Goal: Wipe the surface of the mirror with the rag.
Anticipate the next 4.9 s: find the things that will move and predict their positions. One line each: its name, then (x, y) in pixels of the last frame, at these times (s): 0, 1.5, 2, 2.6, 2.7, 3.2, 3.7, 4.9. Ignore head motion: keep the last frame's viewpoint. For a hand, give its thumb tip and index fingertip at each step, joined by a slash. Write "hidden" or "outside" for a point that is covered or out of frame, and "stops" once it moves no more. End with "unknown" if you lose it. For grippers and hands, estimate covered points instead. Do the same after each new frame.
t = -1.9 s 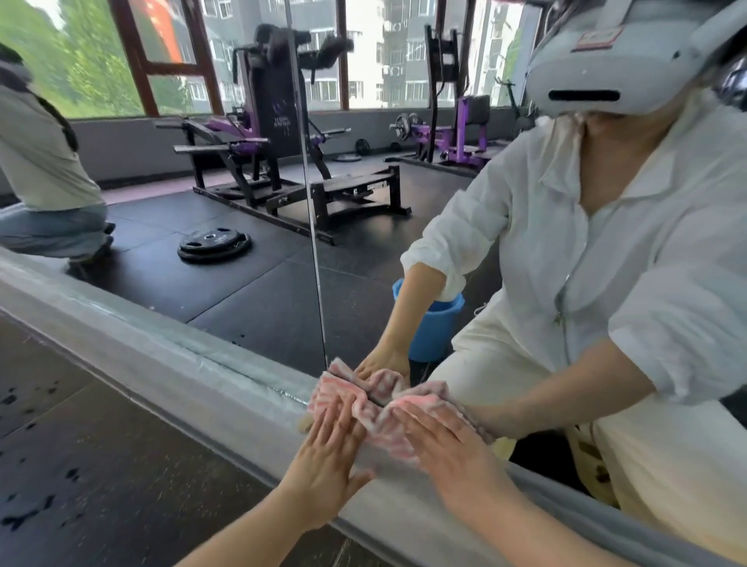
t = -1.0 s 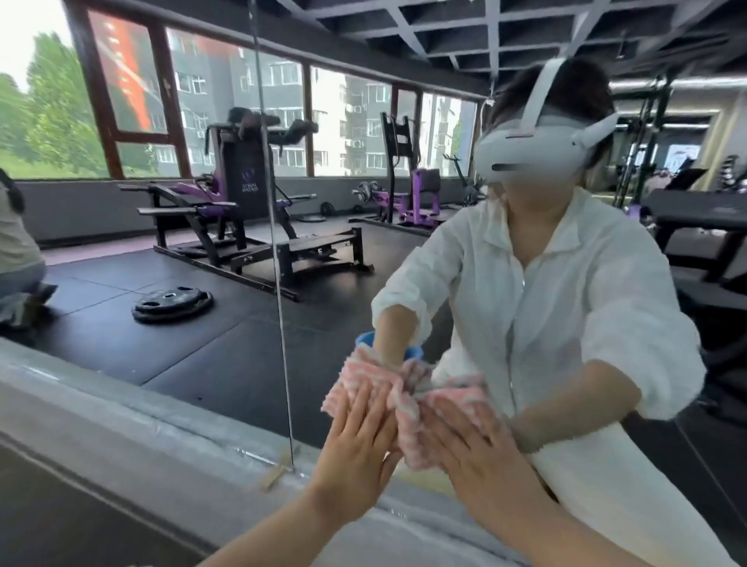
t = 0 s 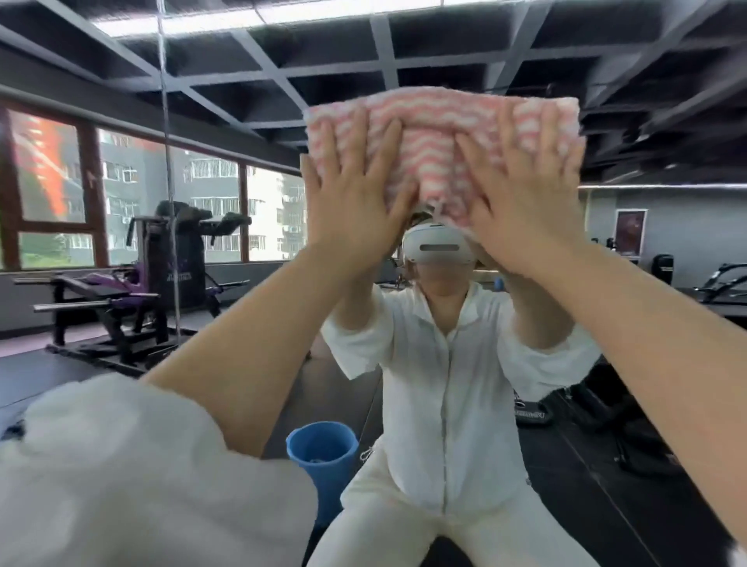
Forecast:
pink and white striped rag: (438, 146) (538, 153) (513, 486) (567, 324) (559, 422) (458, 333) outside (518, 456)
left hand: (412, 173)/(387, 112) (521, 183)/(480, 122) (491, 522)/(511, 459) (552, 363)/(543, 291) (535, 456)/(544, 391) (433, 371)/(418, 308) outside (488, 489)/(495, 436)
right hand: (457, 187)/(467, 119) (552, 177)/(577, 109) (544, 511)/(523, 452) (576, 348)/(596, 286) (576, 442)/(581, 388) (468, 357)/(483, 303) outside (532, 501)/(539, 441)

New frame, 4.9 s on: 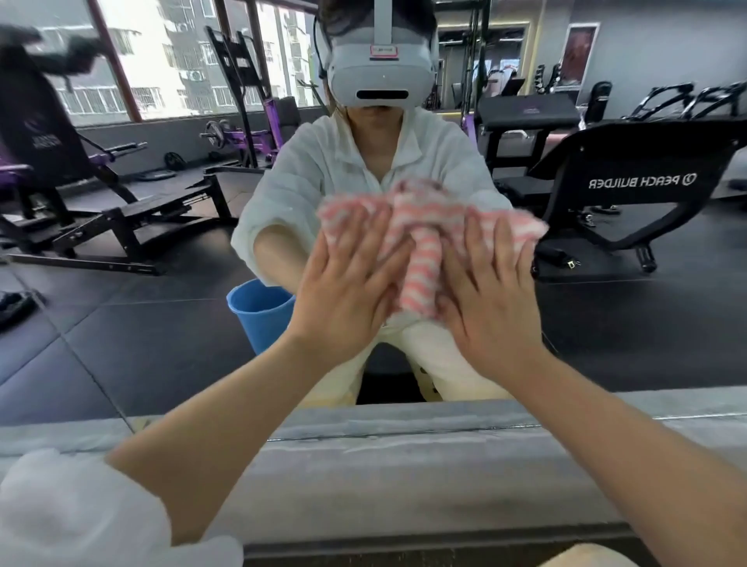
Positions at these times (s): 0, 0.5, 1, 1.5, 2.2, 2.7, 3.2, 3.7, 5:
pink and white striped rag: (425, 243) (442, 378) (466, 413) outside outside (651, 154) outside outside outside
left hand: (395, 280)/(401, 227) (400, 403)/(410, 373) (431, 436)/(457, 411) (594, 5)/outside outside (603, 220)/(636, 161) outside outside outside
right hand: (437, 282)/(447, 226) (458, 404)/(446, 357) (482, 447)/(474, 394) outside outside (626, 195)/(706, 122) outside outside outside

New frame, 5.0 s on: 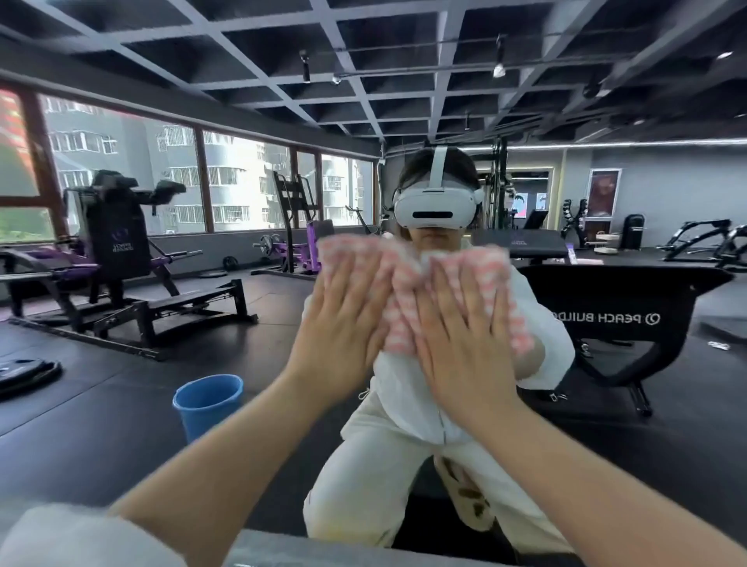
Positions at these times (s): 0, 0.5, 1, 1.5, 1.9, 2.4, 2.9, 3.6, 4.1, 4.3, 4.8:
pink and white striped rag: (409, 286) (348, 273) (293, 411) (276, 520) (291, 465) (339, 525) (412, 552) (467, 245) (451, 546) outside (488, 190)
left hand: (385, 314)/(383, 260) (319, 324)/(309, 270) (269, 453)/(267, 396) outside/(245, 533) (277, 519)/(279, 466) outside/(314, 543) outside/(372, 565) (440, 305)/(436, 244) outside/(413, 557) outside (465, 254)/(465, 183)
right hand: (419, 325)/(422, 273) (343, 294)/(355, 235) (314, 431)/(286, 385) (314, 549)/(279, 512) (313, 495)/(301, 447) outside/(355, 517) outside/(415, 542) (458, 300)/(475, 251) outside/(458, 547) outside (481, 240)/(501, 163)

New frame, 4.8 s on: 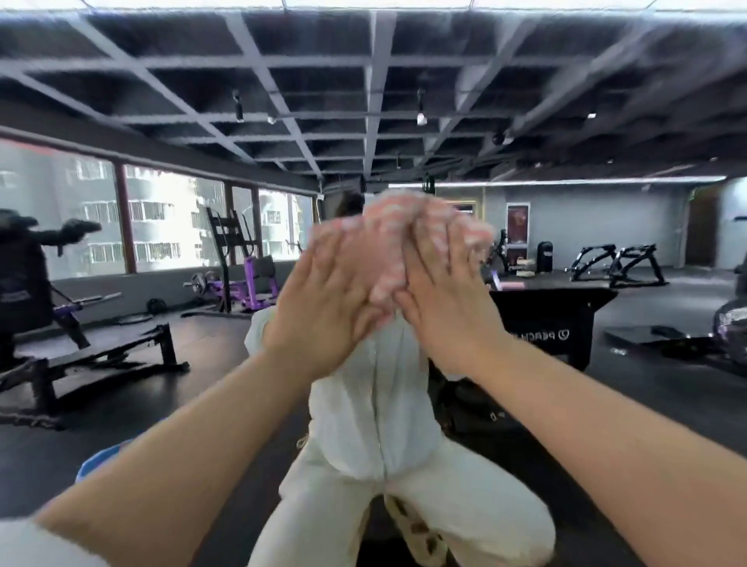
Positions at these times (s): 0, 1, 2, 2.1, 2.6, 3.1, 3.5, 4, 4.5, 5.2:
pink and white striped rag: (397, 240) (483, 145) (623, 191) (642, 160) (681, 71) (639, 281) (628, 140) (671, 221) (590, 197) (694, 181)
left hand: (382, 296)/(376, 234) (472, 198)/(462, 142) (642, 204)/(590, 163) (657, 168)/(619, 109) (665, 93)/(658, 28) (624, 327)/(616, 262) (578, 140)/(543, 89) (673, 231)/(652, 174) (590, 205)/(559, 159) (681, 187)/(668, 143)
right hand: (394, 283)/(406, 216) (481, 184)/(504, 126) (644, 208)/(661, 166) (657, 189)/(667, 139) (706, 77)/(712, 12) (653, 304)/(635, 258) (629, 153)/(675, 88) (670, 231)/(697, 166) (599, 200)/(602, 145) (706, 181)/outside

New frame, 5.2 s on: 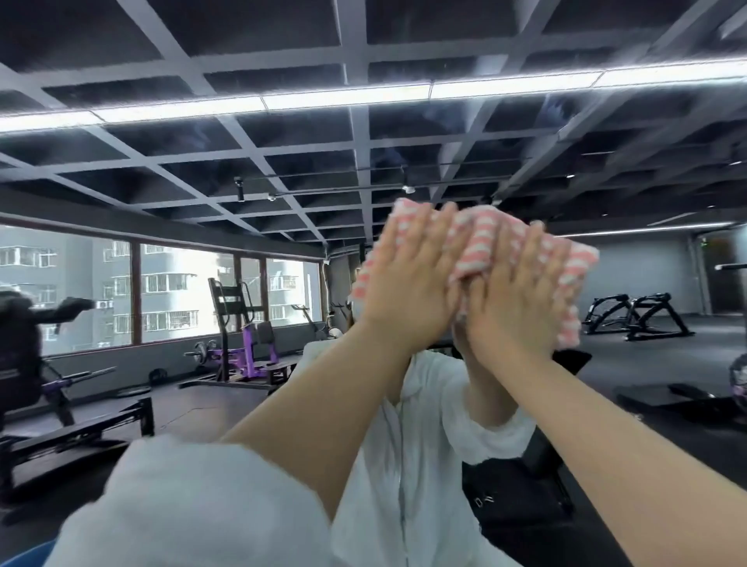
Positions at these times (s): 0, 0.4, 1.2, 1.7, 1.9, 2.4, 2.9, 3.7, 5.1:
pink and white striped rag: (473, 263) (299, 402) (435, 428) (360, 526) (458, 559) (459, 464) outside outside (331, 464)
left hand: (455, 271)/(452, 226) (292, 426)/(263, 382) (407, 463)/(393, 400) outside/(325, 512) outside/(441, 550) (450, 511)/(443, 446) outside outside (289, 533)/(292, 461)
right hand: (478, 264)/(516, 221) (304, 419)/(300, 358) (435, 444)/(459, 377) (373, 553)/(366, 481) outside/(476, 511) (461, 494)/(477, 427) outside outside (335, 498)/(336, 429)

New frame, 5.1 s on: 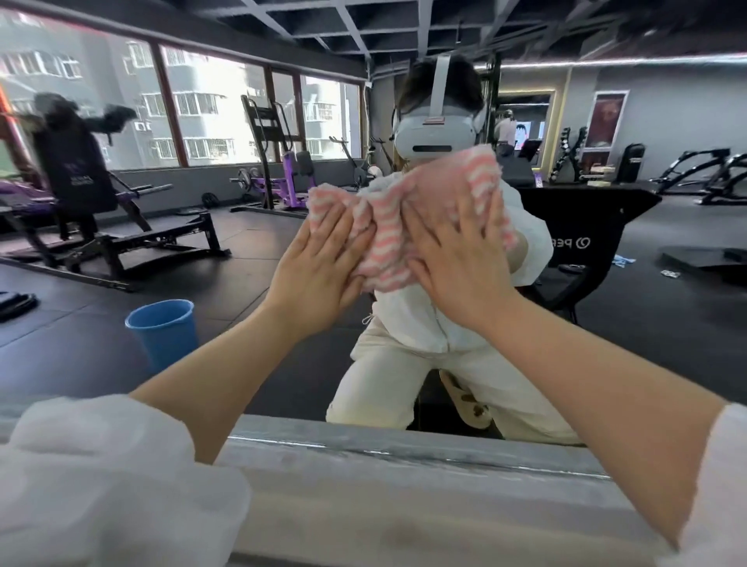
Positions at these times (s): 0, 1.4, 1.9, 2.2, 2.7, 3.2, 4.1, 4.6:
pink and white striped rag: (403, 222) (322, 242) (339, 408) (402, 439) (595, 421) outside outside outside
left hand: (365, 271)/(367, 218) (309, 299)/(284, 251) (348, 443)/(321, 406) (427, 513)/(404, 456) (627, 479)/(596, 412) outside outside outside
right hand: (405, 248)/(410, 191) (333, 289)/(333, 239) (373, 455)/(347, 412) (431, 481)/(416, 444) (632, 472)/(608, 427) outside outside outside

